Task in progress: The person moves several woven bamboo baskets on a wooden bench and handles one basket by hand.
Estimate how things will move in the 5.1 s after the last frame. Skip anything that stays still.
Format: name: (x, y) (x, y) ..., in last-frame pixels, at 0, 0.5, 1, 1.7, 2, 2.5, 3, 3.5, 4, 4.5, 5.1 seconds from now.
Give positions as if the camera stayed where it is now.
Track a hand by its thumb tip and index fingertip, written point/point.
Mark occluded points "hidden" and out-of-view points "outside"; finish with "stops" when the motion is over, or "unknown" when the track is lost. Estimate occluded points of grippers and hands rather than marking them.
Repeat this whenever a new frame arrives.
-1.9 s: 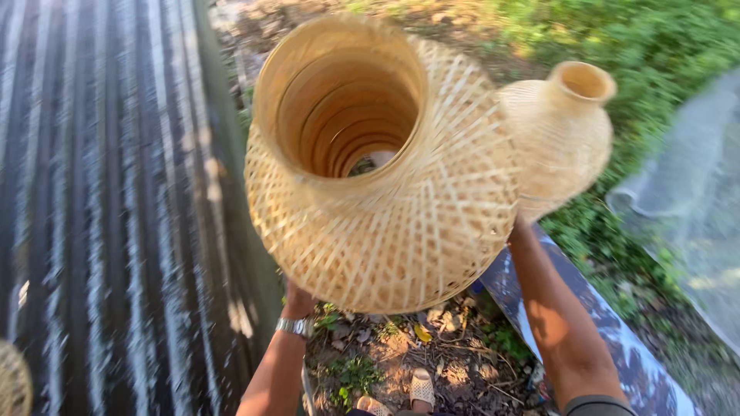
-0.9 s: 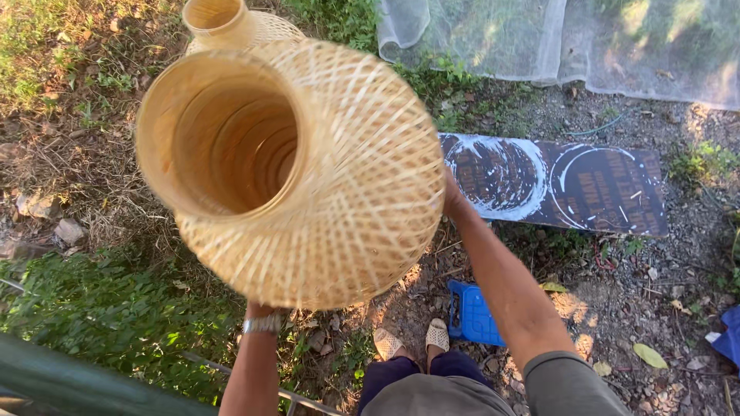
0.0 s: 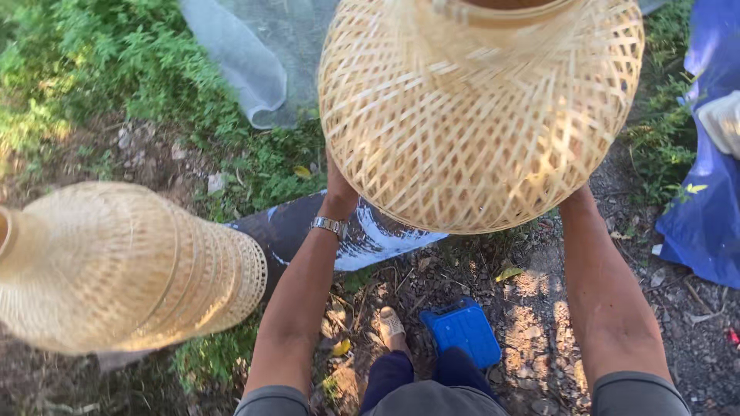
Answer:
stack of woven bamboo baskets: (476, 127) (519, 106) (560, 114) (581, 97) (581, 102) (565, 115) stops
funnel-shaped woven bamboo basket: hidden hidden hidden hidden hidden (598, 79) (612, 68) (612, 80) (627, 77) (482, 106) (422, 159)
left hand: (348, 147)/(353, 130) (398, 123)/(413, 113) (446, 119)/(462, 114) (479, 89)/(492, 91) (479, 90)/(490, 92) (463, 118)/(456, 118) (423, 143)/(407, 133) (396, 166)/(384, 155) (395, 169)/(382, 159) (376, 157)/(366, 151) (386, 173)/(368, 157)
right hand: (552, 124)/(539, 114) (569, 114)/(557, 107) (613, 125)/(603, 119) (630, 118)/(620, 114) (626, 121)/(615, 118) (682, 103)/(688, 96) (628, 23)/outside (625, 31)/(648, 15) (640, 19)/(648, 6) (503, 105)/(500, 97) (447, 151)/(451, 132)

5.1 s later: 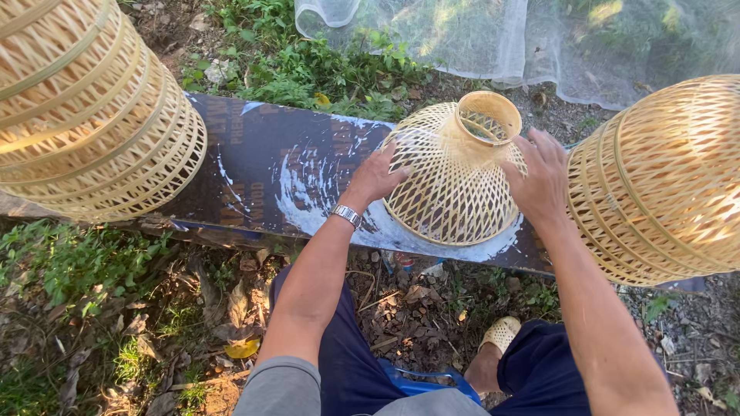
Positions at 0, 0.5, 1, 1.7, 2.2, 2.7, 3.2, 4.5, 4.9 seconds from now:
funnel-shaped woven bamboo basket: (457, 173) (450, 175) (425, 176) (421, 175) (419, 175) (421, 176) stops
left hand: (408, 170)/(392, 143) (472, 154)/(477, 111) (475, 152)/(469, 139) (454, 151)/(461, 140) (456, 152)/(461, 140) (460, 154)/(462, 134) (461, 159)/(460, 148) (460, 161)/(451, 156) (460, 161)/(453, 156)
right hand: (504, 165)/(519, 141) (462, 263)/(467, 247) (453, 244)/(459, 228) (445, 236)/(454, 216) (444, 236)/(452, 218) (447, 238)/(458, 221) (436, 245)/(444, 225) (420, 244)/(429, 225) (420, 244)/(429, 225)

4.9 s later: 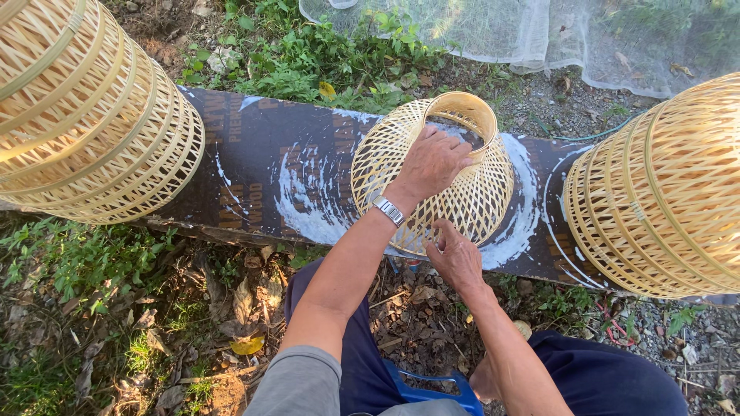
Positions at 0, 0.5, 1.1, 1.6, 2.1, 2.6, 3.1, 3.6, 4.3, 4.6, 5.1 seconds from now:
funnel-shaped woven bamboo basket: (434, 176) (432, 176) (433, 176) (435, 170) (433, 170) (431, 170) (415, 160) (413, 163) stops
left hand: (472, 161)/(464, 155) (471, 161)/(463, 156) (472, 162)/(464, 157) (453, 150)/(462, 149) (462, 152)/(462, 146) (450, 150)/(453, 147) (449, 148)/(449, 125) (445, 140)/(444, 137) (434, 144)/(433, 143) stops
right hand: (427, 245)/(436, 226) (418, 247)/(425, 222) (414, 246)/(417, 223) (448, 253)/(455, 234) (444, 242)/(454, 224) (432, 265)/(438, 241) (455, 257)/(465, 239) (419, 234)/(423, 209) (405, 251)/(408, 225) (427, 233)/(436, 210) (424, 229)/(434, 211)

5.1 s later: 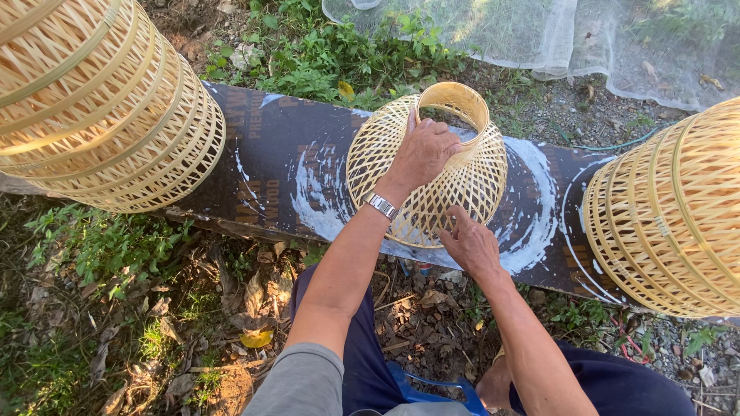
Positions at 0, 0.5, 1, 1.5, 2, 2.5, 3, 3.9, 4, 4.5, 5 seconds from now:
funnel-shaped woven bamboo basket: (428, 169) (427, 169) (424, 170) (428, 169) (428, 169) (426, 169) (425, 170) (427, 168) (427, 169) (425, 170) (457, 145)
left hand: (459, 149)/(453, 149) (458, 149)/(453, 149) (458, 152)/(452, 150) (453, 153)/(448, 151) (454, 153)/(450, 151) (454, 154)/(450, 152) (452, 154)/(448, 153) (453, 154)/(451, 152) (454, 154)/(451, 151) (448, 143)/(449, 142) (397, 89)/(392, 81)
right hand: (440, 235)/(450, 217) (440, 235)/(450, 218) (454, 243)/(467, 222) (446, 236)/(457, 219) (432, 246)/(447, 216) (440, 237)/(451, 216) (436, 236)/(449, 221) (408, 238)/(418, 212) (407, 239)/(417, 214) (424, 248)/(430, 233) (530, 223)/(480, 189)

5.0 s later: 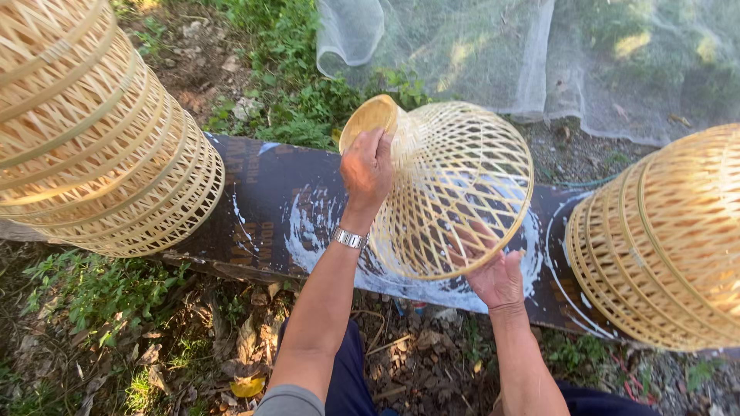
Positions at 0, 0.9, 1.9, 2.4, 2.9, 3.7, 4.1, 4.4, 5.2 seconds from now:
funnel-shaped woven bamboo basket: (445, 185) (420, 185) (442, 203) (446, 208) (445, 217) (438, 220) stops
left hand: (387, 137)/(382, 130) (351, 133)/(347, 128) (393, 147)/(391, 143) (404, 144)/(401, 132) (417, 156)/(417, 150) (420, 162)/(419, 153) (413, 159)/(414, 151) (423, 159)/(423, 150) (412, 160)/(413, 153)
right hand: (519, 256)/(471, 224) (487, 233)/(433, 206) (511, 250)/(473, 218) (501, 272)/(471, 232) (480, 271)/(500, 244) (435, 275)/(458, 250) (457, 271)/(481, 243) (435, 281)/(455, 252) (515, 252)/(566, 227)

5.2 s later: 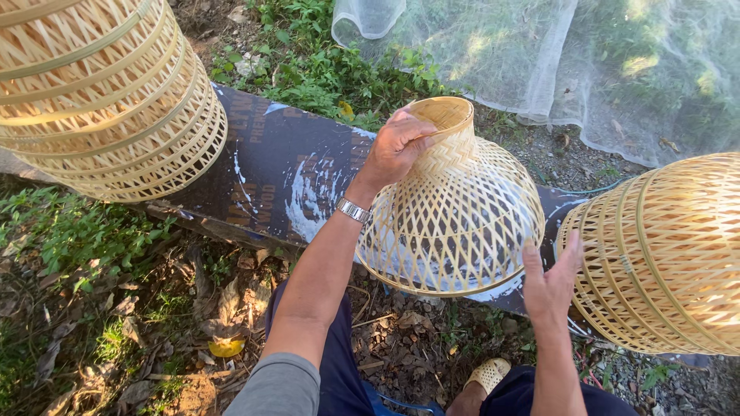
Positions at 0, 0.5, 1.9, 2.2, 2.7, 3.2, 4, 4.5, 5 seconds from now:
funnel-shaped woven bamboo basket: (451, 205) (436, 186) (411, 184) stops
left hand: (433, 142)/(435, 135) (439, 146)/(440, 135) (435, 170)/(434, 164) (434, 171)/(434, 164) (433, 170)/(433, 164) (411, 155)/(407, 124) (369, 206)/(343, 184) stops
right hand: (521, 244)/(570, 226) (473, 273)/(496, 245) (390, 246)/(396, 224) (393, 248)/(395, 226) (377, 258)/(382, 234) (405, 253)/(414, 234) (371, 245)/(380, 221) stops

